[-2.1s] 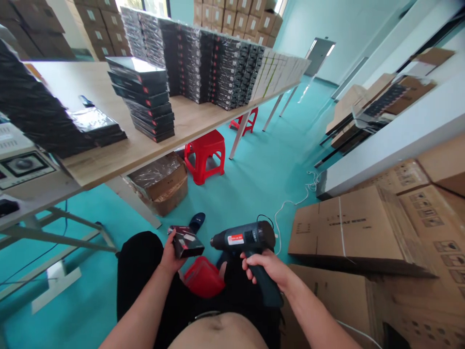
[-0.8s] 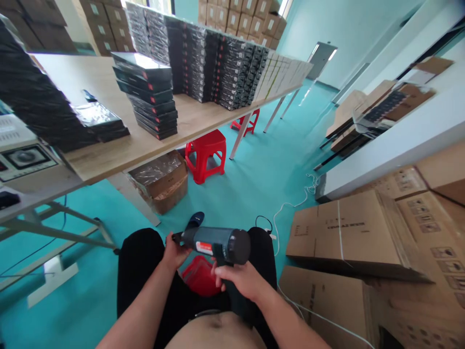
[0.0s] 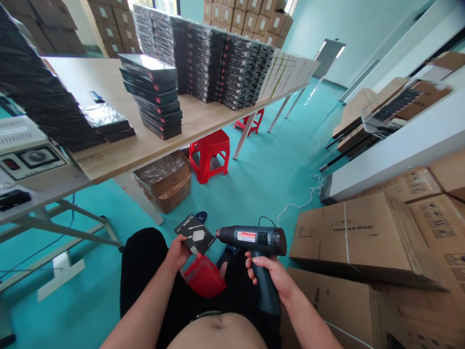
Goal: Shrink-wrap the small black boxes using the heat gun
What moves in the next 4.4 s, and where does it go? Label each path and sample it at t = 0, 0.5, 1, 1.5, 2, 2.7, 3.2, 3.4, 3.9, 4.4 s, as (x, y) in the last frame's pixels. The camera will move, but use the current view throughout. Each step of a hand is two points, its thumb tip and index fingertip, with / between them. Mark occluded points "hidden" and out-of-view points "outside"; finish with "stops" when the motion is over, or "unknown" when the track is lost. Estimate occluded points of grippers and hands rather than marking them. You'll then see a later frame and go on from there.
dark blue heat gun: (256, 241) (260, 242) (250, 234) (243, 238) (254, 261) (256, 249) (236, 228) (237, 223) (226, 242) (216, 271)
small black box in clear film: (195, 235) (197, 243) (196, 250) (194, 250) (191, 244) (187, 247) (190, 249) (191, 248) hidden hidden
left hand: (188, 238)/(191, 233) (192, 245)/(193, 236) (189, 242)/(191, 240) (188, 241)/(189, 238) (183, 239)/(185, 236) (180, 228)/(199, 230) (186, 230)/(200, 233) (187, 230)/(201, 234) unknown
right hand: (255, 258)/(248, 255) (259, 260)/(250, 256) (249, 253)/(241, 249) (241, 263)/(234, 259) (256, 285)/(247, 280) (258, 266)/(250, 264) (236, 244)/(228, 242) (236, 244)/(229, 241) (231, 269)/(225, 267) (231, 295)/(229, 296)

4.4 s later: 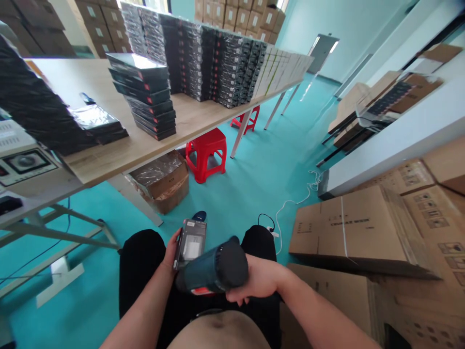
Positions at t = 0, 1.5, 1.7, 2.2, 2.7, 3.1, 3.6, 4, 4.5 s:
dark blue heat gun: (214, 269) (238, 242) (232, 249) (215, 257) (221, 230) (238, 221) (238, 218) (245, 223) (230, 220)
right hand: (229, 293)/(228, 293) (242, 267)/(235, 263) (235, 278)/(231, 275) (226, 283)/(226, 282) (222, 254)/(219, 252) (238, 241)/(234, 239) (237, 233)/(231, 232) (241, 236)/(235, 235) (228, 237)/(224, 235)

